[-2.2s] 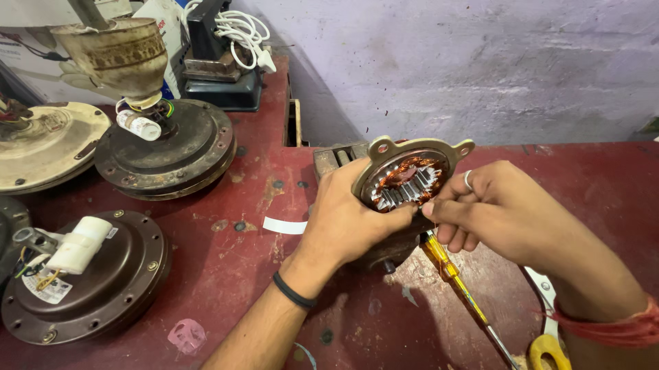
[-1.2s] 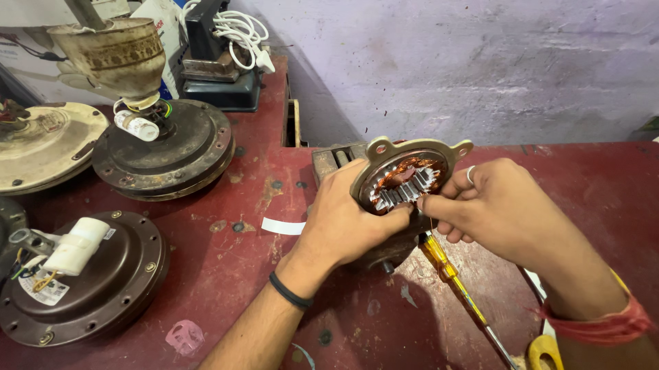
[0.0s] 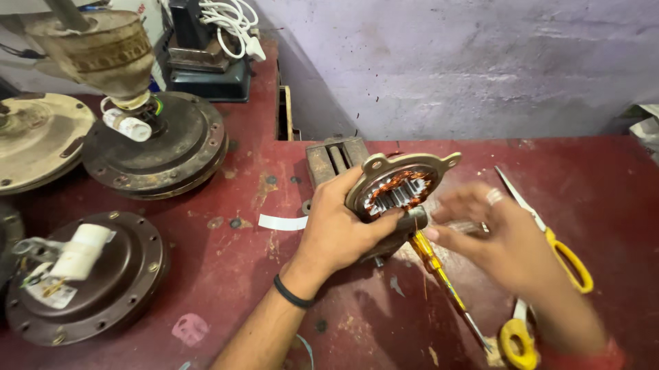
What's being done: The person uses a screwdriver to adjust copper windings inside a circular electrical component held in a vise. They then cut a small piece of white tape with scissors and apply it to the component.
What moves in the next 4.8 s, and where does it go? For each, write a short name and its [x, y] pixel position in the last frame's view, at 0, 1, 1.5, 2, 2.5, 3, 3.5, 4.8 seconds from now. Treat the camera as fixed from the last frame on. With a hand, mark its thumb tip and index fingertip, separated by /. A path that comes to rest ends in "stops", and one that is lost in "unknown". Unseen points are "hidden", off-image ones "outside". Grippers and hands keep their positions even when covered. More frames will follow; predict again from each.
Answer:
yellow-handled screwdriver: [445, 281] [576, 307] [552, 307] [545, 282] [552, 270] [614, 107] [420, 93] [380, 123]
left hand: [398, 213]/[393, 167] [400, 222]/[387, 183] [392, 225]/[381, 189] [391, 225]/[378, 192] [390, 227]/[379, 190] [394, 222]/[357, 183] [397, 218]/[370, 193] [397, 217]/[375, 195]
right hand: [436, 235]/[444, 210] [492, 275]/[506, 264] [459, 262]/[475, 254] [450, 238]/[465, 237] [461, 234]/[471, 238] [570, 63]/[530, 88] [415, 107]/[406, 130] [368, 138]/[374, 154]

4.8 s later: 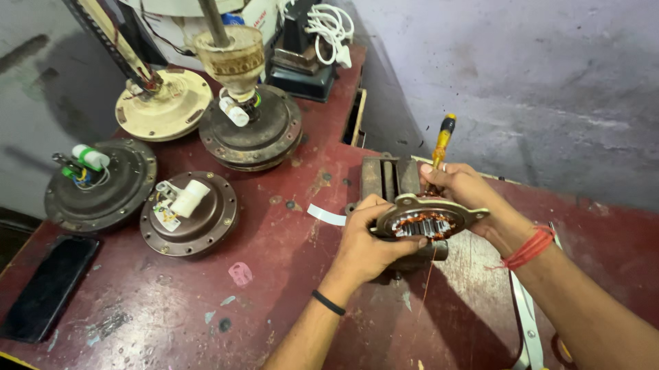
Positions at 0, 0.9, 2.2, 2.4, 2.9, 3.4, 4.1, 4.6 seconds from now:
yellow-handled screwdriver: [438, 158] [440, 133] [495, 279] [472, 299] [464, 302] [456, 304] stops
thin copper wire strand: [428, 277] [428, 277] hidden hidden [426, 252] [432, 257] hidden hidden
left hand: [423, 244]/[411, 221] [421, 251]/[410, 223] [415, 251]/[416, 212] [421, 252]/[419, 216] [424, 250]/[424, 216] [422, 255]/[419, 223] stops
right hand: [425, 167]/[425, 182] [423, 159]/[436, 178] [493, 288]/[488, 290] [469, 309]/[474, 314] [425, 256]/[431, 267] [439, 264]/[437, 275] outside outside

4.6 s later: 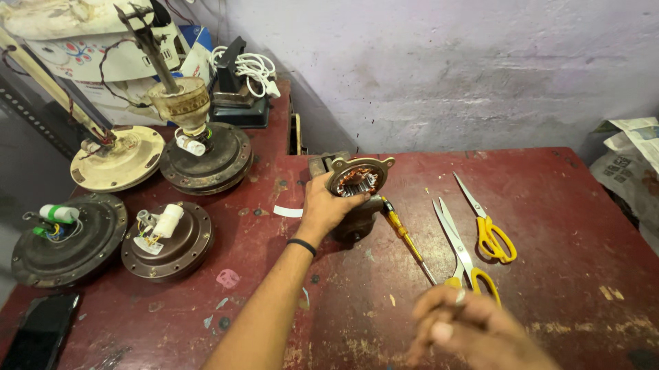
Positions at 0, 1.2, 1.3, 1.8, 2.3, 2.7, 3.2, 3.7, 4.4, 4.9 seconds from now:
thin copper wire strand: hidden hidden hidden [389, 220] [391, 221] [391, 222] [392, 231] [393, 245] [373, 181] [370, 178]
left hand: [366, 195]/[359, 176] [368, 194]/[362, 172] [371, 193]/[364, 169] [377, 232]/[381, 198] [353, 210]/[325, 189] [368, 188]/[359, 167] [370, 191]/[358, 169] [373, 192]/[357, 172] [353, 191]/[354, 172] [363, 192]/[356, 172]
right hand: [433, 330]/[418, 325] [399, 272]/[409, 252] [386, 240]/[400, 221] [392, 222]/[395, 214] [394, 223]/[396, 222] [398, 225]/[399, 224] [399, 236]/[399, 232] [398, 253]/[397, 249] [375, 182]/[378, 179] [372, 182]/[379, 181]

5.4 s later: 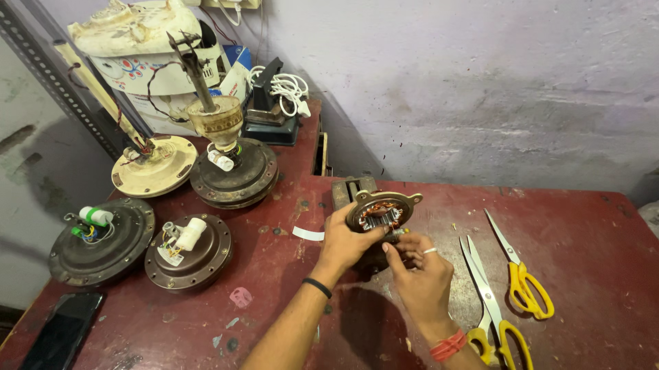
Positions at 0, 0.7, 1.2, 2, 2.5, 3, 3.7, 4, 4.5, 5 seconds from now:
thin copper wire strand: [385, 243] [384, 233] [381, 233] [397, 243] [388, 229] [389, 231] [386, 234] [394, 231] [399, 231] [405, 251]
left hand: [385, 229]/[380, 208] [367, 232]/[370, 215] [374, 237]/[378, 221] [370, 239]/[381, 226] [371, 239]/[385, 221] [373, 240]/[376, 228] [385, 231]/[383, 209] [388, 233]/[384, 206] [385, 235]/[380, 211] [385, 234]/[380, 211]
right hand: [389, 245]/[399, 236] [387, 234]/[393, 231] [386, 231]/[392, 230] [399, 245]/[402, 240] [393, 228]/[396, 222] [391, 233]/[396, 225] [389, 237]/[393, 230] [397, 232]/[399, 231] [402, 232]/[404, 232] [407, 255]/[409, 254]

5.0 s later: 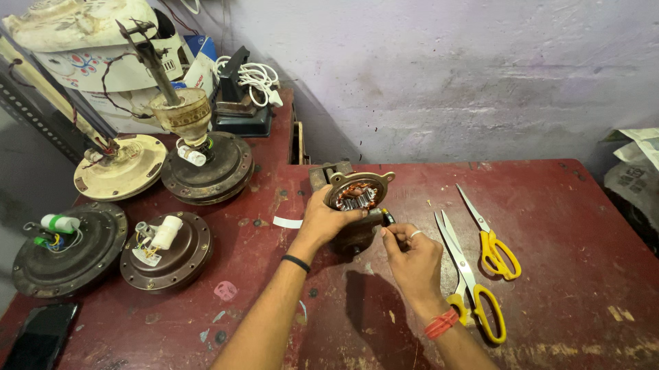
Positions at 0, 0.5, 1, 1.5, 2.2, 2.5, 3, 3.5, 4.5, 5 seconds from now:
thin copper wire strand: [383, 228] [374, 220] [368, 213] [381, 219] [367, 207] stops
right hand: [385, 231]/[387, 230] [378, 222]/[396, 192] [369, 211]/[382, 179] [384, 221]/[386, 220] [368, 206]/[378, 179] [371, 211]/[383, 183] [372, 209]/[379, 171] [376, 211]/[373, 173] [372, 208]/[384, 182] [372, 205]/[383, 184]

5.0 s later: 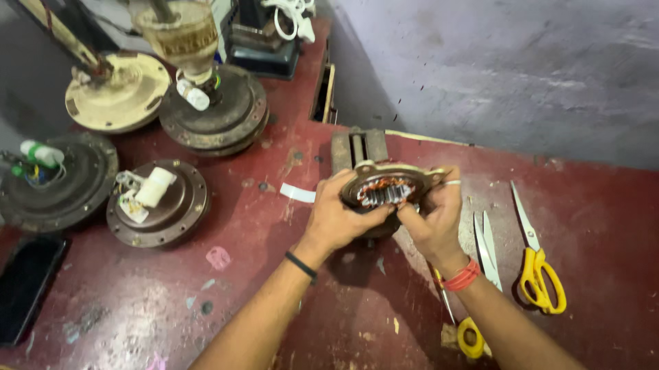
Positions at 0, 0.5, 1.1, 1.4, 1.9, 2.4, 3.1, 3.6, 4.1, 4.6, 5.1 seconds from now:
thin copper wire strand: [399, 206] [400, 207] [402, 207] [403, 206] [401, 206] [402, 209] [425, 284] [419, 266] [412, 247] [405, 226] [408, 272]
left hand: [391, 207]/[380, 172] [395, 211]/[388, 183] [396, 211]/[390, 183] [395, 211]/[394, 181] [390, 210]/[388, 179] stops
right hand: [403, 200]/[425, 177] [400, 203]/[426, 182] [401, 206]/[432, 170] [398, 205]/[430, 174] [400, 208]/[433, 177] [402, 205]/[436, 182] [427, 297]/[428, 286] outside [448, 358]/[457, 348] [407, 230]/[412, 221] [410, 281]/[414, 270]

